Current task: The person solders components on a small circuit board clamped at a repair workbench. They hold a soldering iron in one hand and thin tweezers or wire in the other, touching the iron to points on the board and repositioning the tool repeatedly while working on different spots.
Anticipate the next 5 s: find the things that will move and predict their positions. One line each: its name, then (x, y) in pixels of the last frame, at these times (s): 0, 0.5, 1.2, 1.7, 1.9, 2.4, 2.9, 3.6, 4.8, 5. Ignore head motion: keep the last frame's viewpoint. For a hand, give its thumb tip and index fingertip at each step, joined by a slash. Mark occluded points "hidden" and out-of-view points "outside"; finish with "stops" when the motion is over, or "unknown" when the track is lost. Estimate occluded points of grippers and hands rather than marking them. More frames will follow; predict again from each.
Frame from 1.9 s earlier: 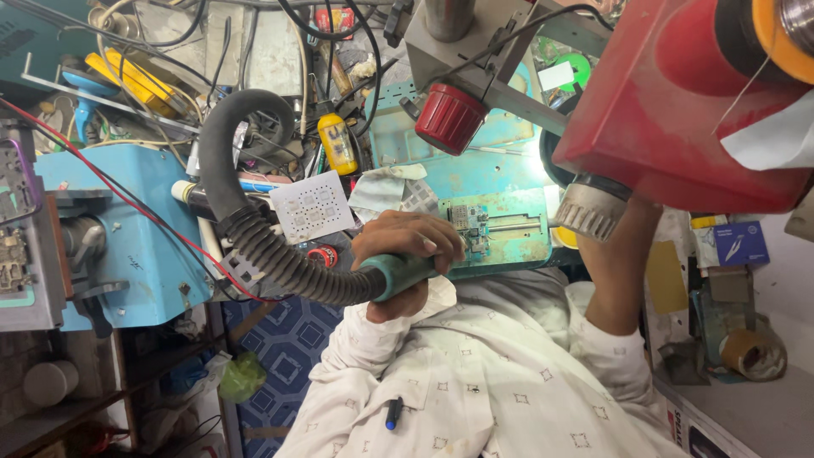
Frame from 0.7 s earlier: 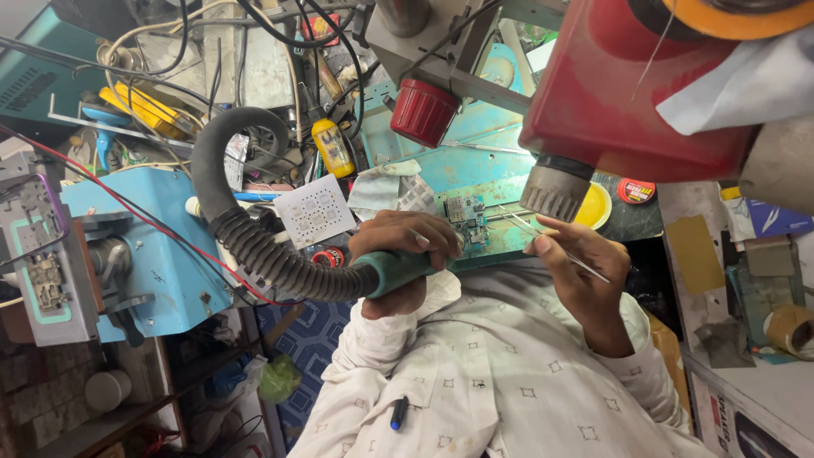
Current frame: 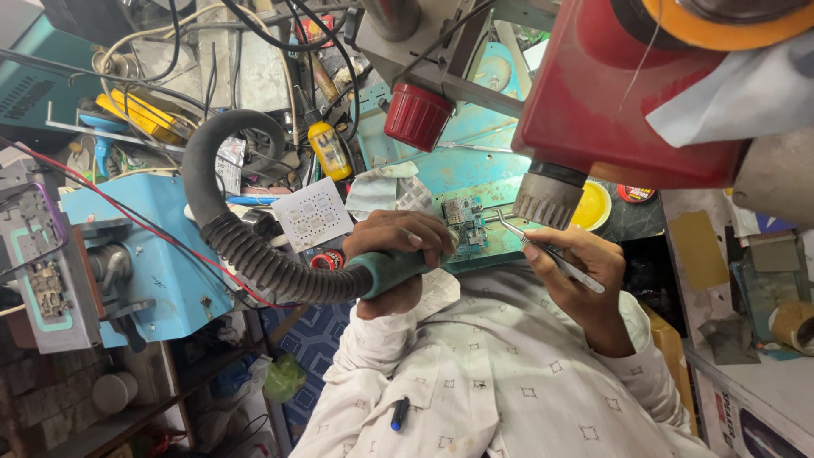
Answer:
curved metal tweezers: (553, 254) (535, 273) (523, 265) stops
right hand: (529, 249)/(534, 234) (517, 267)/(516, 253) (511, 265)/(513, 242) stops

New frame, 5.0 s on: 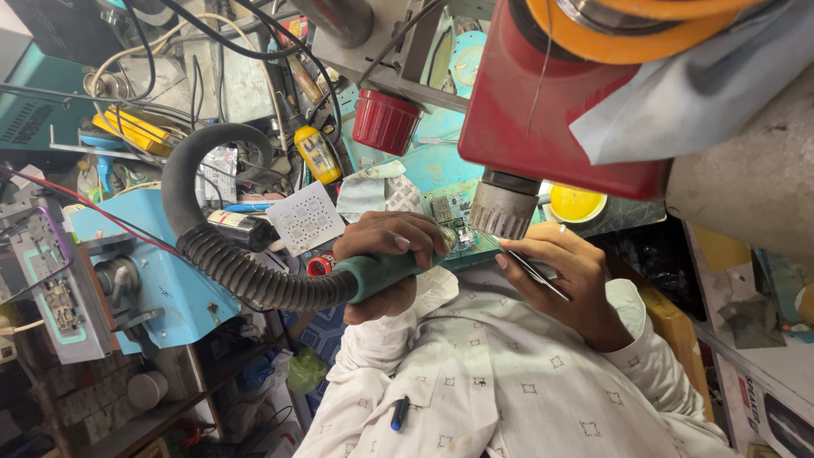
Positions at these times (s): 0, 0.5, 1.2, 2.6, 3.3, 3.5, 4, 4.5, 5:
right hand: (502, 258)/(506, 238) (502, 258)/(508, 239) (501, 257)/(507, 238) (501, 256)/(506, 238) (502, 258)/(507, 239) (502, 259)/(506, 240) (501, 259)/(506, 241) (502, 260)/(507, 243) (498, 272)/(496, 255)

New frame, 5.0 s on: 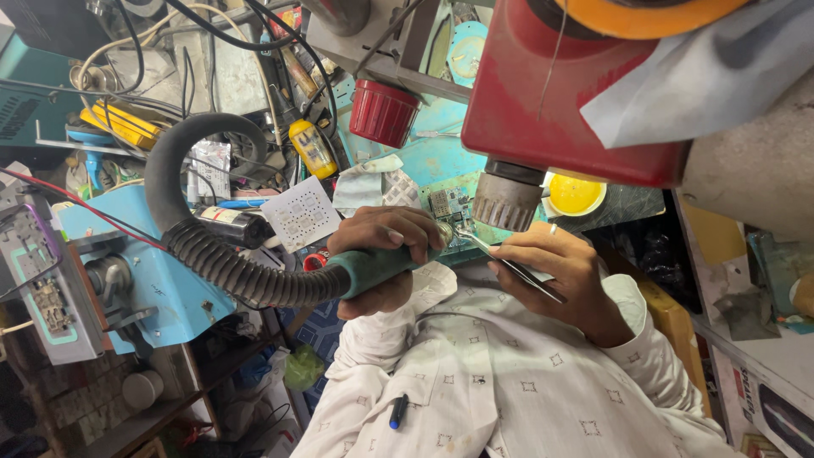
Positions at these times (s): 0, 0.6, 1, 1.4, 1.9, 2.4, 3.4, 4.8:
green hot air gun with black hose: (364, 270) (362, 272) (361, 274) (363, 273) (363, 273) (382, 264) (391, 260) (392, 258)
left hand: (345, 322)/(395, 235) (343, 324)/(393, 236) (341, 324)/(391, 236) (343, 324)/(393, 236) (344, 323)/(393, 238) (367, 315)/(412, 230) (388, 309)/(429, 229) (388, 309)/(428, 228)

